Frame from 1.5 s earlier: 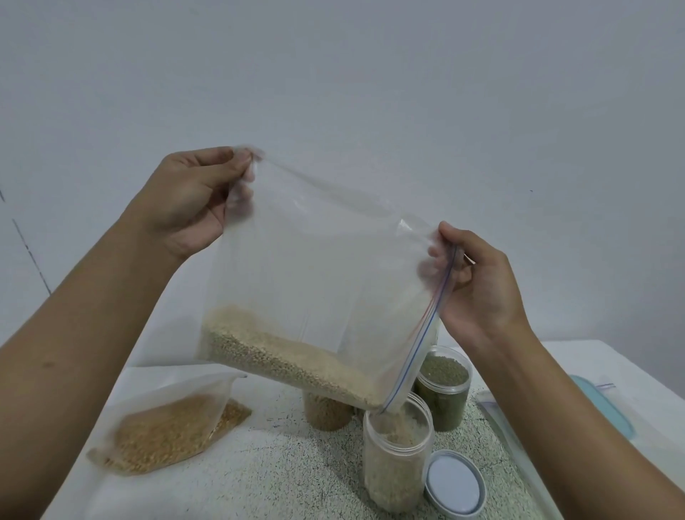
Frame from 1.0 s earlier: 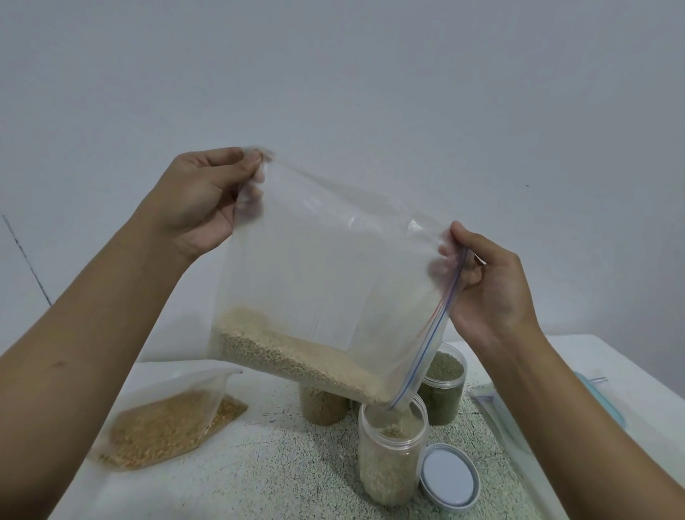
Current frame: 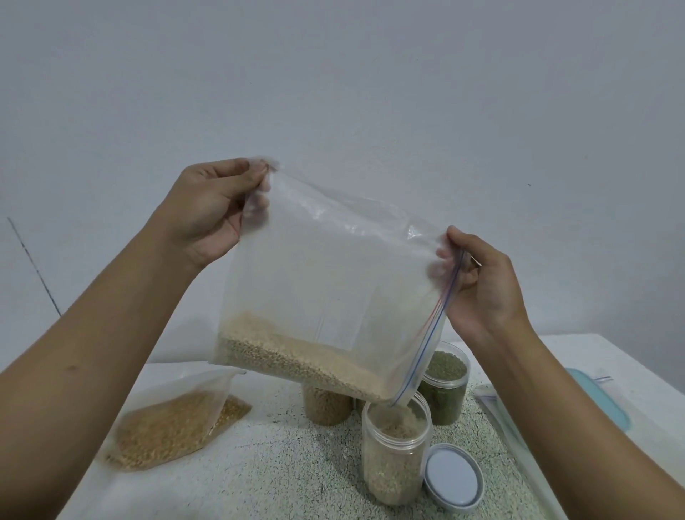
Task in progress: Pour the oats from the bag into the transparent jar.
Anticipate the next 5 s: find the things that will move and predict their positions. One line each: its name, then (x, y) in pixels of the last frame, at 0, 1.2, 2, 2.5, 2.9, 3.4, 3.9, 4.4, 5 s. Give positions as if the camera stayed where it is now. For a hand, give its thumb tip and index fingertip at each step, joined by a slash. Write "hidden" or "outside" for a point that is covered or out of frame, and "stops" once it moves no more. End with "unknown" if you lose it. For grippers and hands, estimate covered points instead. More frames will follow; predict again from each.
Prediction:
clear zip bag of oats: (337, 287) (337, 273) (325, 276) (340, 279) (344, 275) (334, 269) (323, 271) (327, 268) (341, 270)
left hand: (267, 169)/(280, 173) (268, 148)/(282, 150) (252, 145)/(268, 150) (269, 148)/(284, 151) (279, 154)/(295, 156) (271, 146)/(286, 148) (260, 138)/(276, 140) (264, 132)/(281, 136) (281, 140)/(296, 142)
right hand: (443, 232)/(445, 238) (449, 223)/(454, 228) (441, 229)/(445, 233) (453, 228)/(459, 235) (453, 229)/(459, 235) (442, 225)/(449, 230) (439, 226)/(445, 232) (444, 221)/(450, 227) (454, 226)/(463, 232)

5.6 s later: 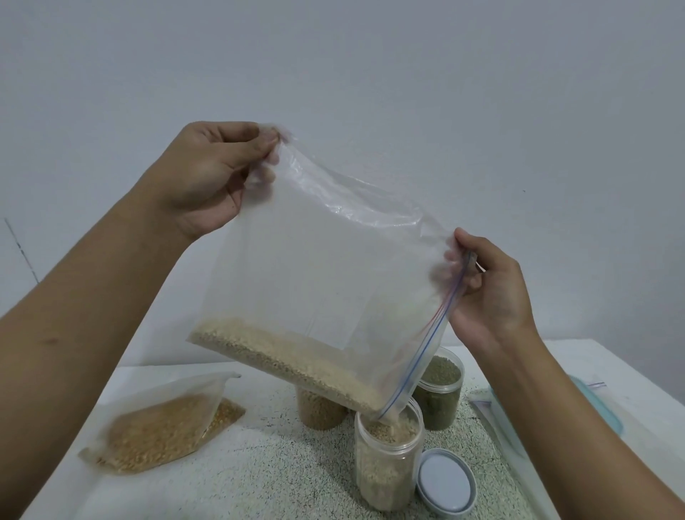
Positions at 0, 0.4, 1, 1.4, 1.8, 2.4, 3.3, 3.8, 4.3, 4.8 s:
clear zip bag of oats: (332, 277) (329, 274) (335, 277) (337, 276) (336, 278) (333, 276) (335, 272) (338, 277) (338, 292) (339, 284)
left hand: (275, 139)/(292, 142) (273, 141)/(288, 143) (283, 144)/(298, 148) (284, 146)/(299, 150) (283, 146)/(298, 150) (280, 147)/(290, 154) (284, 134)/(295, 140) (290, 134)/(297, 149) (274, 159)/(282, 161) (293, 139)/(300, 148)
right hand: (448, 235)/(459, 243) (442, 236)/(449, 241) (450, 239)/(448, 248) (453, 237)/(452, 246) (457, 237)/(456, 253) (432, 269)/(451, 251) (435, 261)/(457, 244) (439, 267)/(459, 254) (431, 276)/(452, 263) (440, 271)/(460, 261)

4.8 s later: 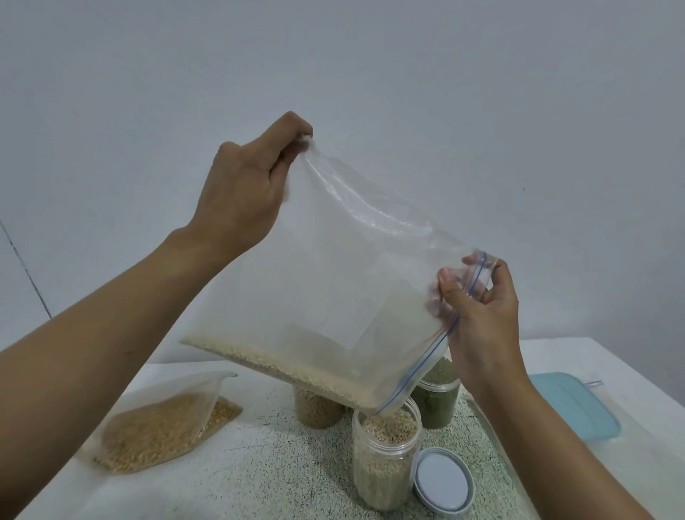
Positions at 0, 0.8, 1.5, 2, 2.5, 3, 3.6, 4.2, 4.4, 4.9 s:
clear zip bag of oats: (338, 283) (340, 273) (357, 289) (352, 291) (343, 284) (339, 298) (381, 283) (380, 291) (364, 319) (357, 368)
left hand: (292, 135)/(298, 144) (307, 119)/(315, 128) (348, 142)/(355, 148) (345, 130)/(350, 139) (335, 120)/(331, 137) (278, 193)/(298, 193) (317, 237)/(303, 258) (318, 253)/(308, 277) (274, 280)/(262, 298) (288, 364)/(280, 357)
right hand: (440, 270)/(461, 260) (450, 260)/(471, 254) (460, 276)/(482, 270) (458, 271)/(479, 267) (458, 264)/(479, 258) (449, 278)/(469, 276) (471, 285)/(484, 295) (467, 277)/(475, 286) (458, 255)/(462, 260) (393, 237)/(395, 246)

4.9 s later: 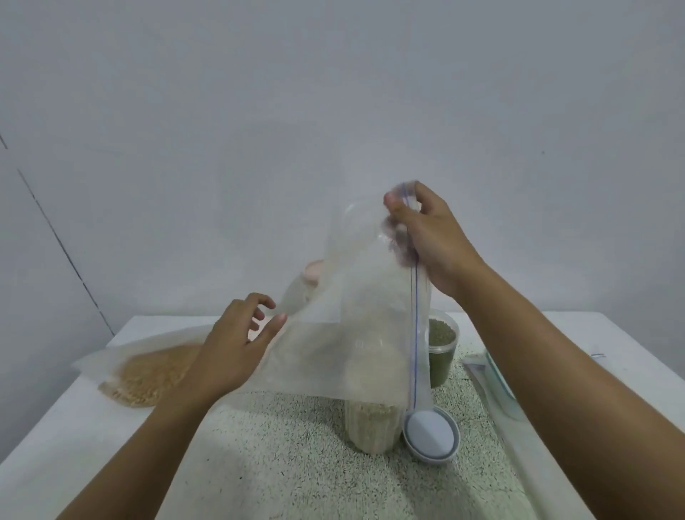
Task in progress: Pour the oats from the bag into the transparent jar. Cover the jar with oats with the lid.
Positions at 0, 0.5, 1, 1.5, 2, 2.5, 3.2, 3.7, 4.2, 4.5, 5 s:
clear zip bag of oats: (348, 322) (380, 334) (514, 354) (630, 379) (632, 445) (605, 447) (601, 429) (591, 447) (611, 446) (604, 445) (604, 445)
rectangular container with teal lid: (514, 386) (514, 386) (514, 386) (514, 386) (514, 386) (514, 386) (604, 328) (621, 259) (564, 369) (565, 372) (549, 375)
left hand: (282, 315)/(277, 310) (340, 199)/(331, 197) (486, 214)/(478, 249) (547, 240)/(536, 266) (534, 346)/(527, 359) (498, 377)/(517, 373) (507, 334)/(512, 333) (526, 266)/(516, 278) (507, 360)/(497, 375) (515, 362)/(506, 374) (436, 333)/(442, 345)
right hand: (389, 194)/(390, 203) (368, 217)/(367, 227) (489, 238)/(481, 251) (628, 338)/(626, 342) (630, 354)/(619, 350) (592, 344)/(593, 339) (587, 343)/(589, 340) (576, 352)/(588, 348) (589, 345)/(593, 341) (591, 319)/(594, 317) (484, 377)/(479, 372)

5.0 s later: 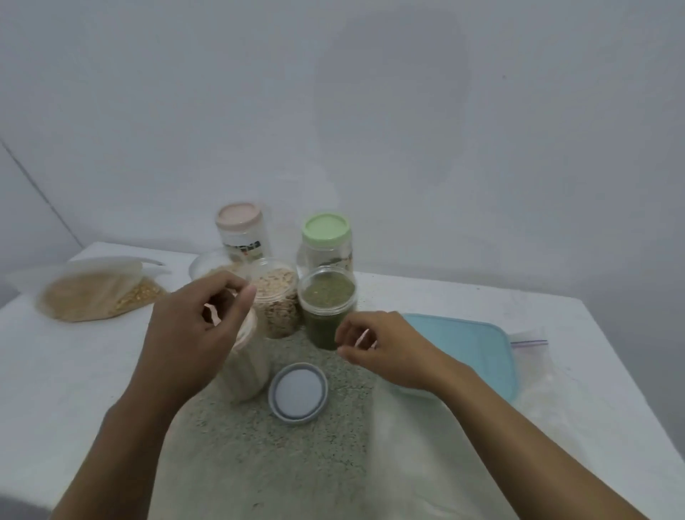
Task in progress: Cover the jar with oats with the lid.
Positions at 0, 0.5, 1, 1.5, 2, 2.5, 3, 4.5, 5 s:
transparent jar for oats: (240, 359) (212, 350) (218, 350) (226, 357) (234, 360) (227, 359) (227, 362) (228, 364) (208, 364)
pale blue round lid: (298, 392) (293, 394) (255, 309) (209, 320) (207, 317) (202, 319) (196, 320) (202, 324) (204, 322)
left hand: (254, 291)/(253, 305) (215, 324)/(231, 295) (214, 347)/(234, 295) (222, 356)/(236, 300) (239, 364)/(242, 308) (227, 356)/(238, 308) (230, 355)/(240, 310) (228, 368)/(238, 309) (204, 353)/(228, 309)
right hand: (339, 348)/(337, 342) (270, 412)/(278, 354) (231, 303)/(242, 305) (176, 338)/(185, 308) (164, 317)/(201, 291) (170, 343)/(178, 301) (134, 305)/(224, 305) (163, 339)/(200, 302) (180, 347)/(195, 294)

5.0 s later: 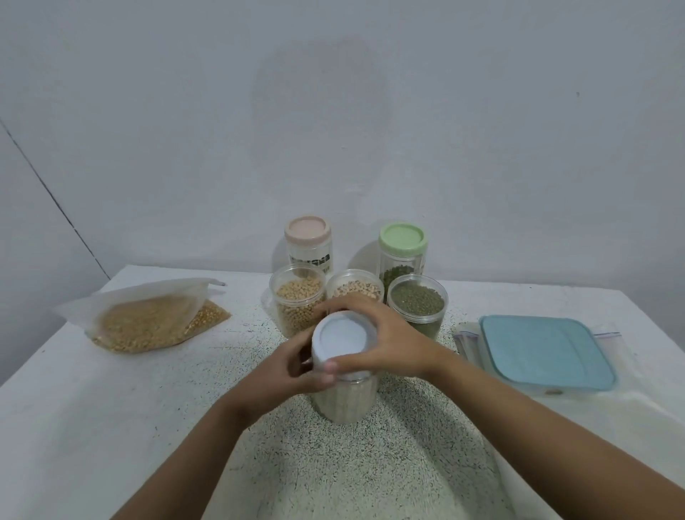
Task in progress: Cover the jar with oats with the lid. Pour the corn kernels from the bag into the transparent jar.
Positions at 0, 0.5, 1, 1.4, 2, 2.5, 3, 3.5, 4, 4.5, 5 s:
transparent jar for oats: (346, 382) (336, 377) (334, 372) (336, 267) (347, 204) (351, 252) (350, 252) (349, 258) stops
pale blue round lid: (345, 339) (341, 338) (339, 322) (345, 211) (354, 182) (353, 231) (350, 228) (355, 232) stops
clear jar with pink lid: (309, 251) (309, 251) (309, 251) (309, 251) (309, 251) (309, 251) (309, 251) (290, 239) (233, 276) (259, 362) (260, 357)
left hand: (343, 370)/(342, 325) (310, 314)/(333, 322) (313, 298)/(338, 308) (321, 188)/(349, 212) (343, 167)/(324, 184) (341, 217)/(332, 233) (325, 195)/(328, 198) (275, 208)/(285, 219) (200, 234)/(224, 243) (281, 389)/(268, 329) (282, 371)/(273, 332)
right hand: (325, 366)/(320, 312) (322, 356)/(341, 316) (320, 348)/(332, 302) (318, 238)/(342, 196) (336, 206)/(359, 165) (337, 249)/(349, 216) (328, 238)/(346, 208) (281, 235)/(294, 204) (225, 259)/(239, 216) (215, 346)/(230, 291) (216, 342)/(229, 313)

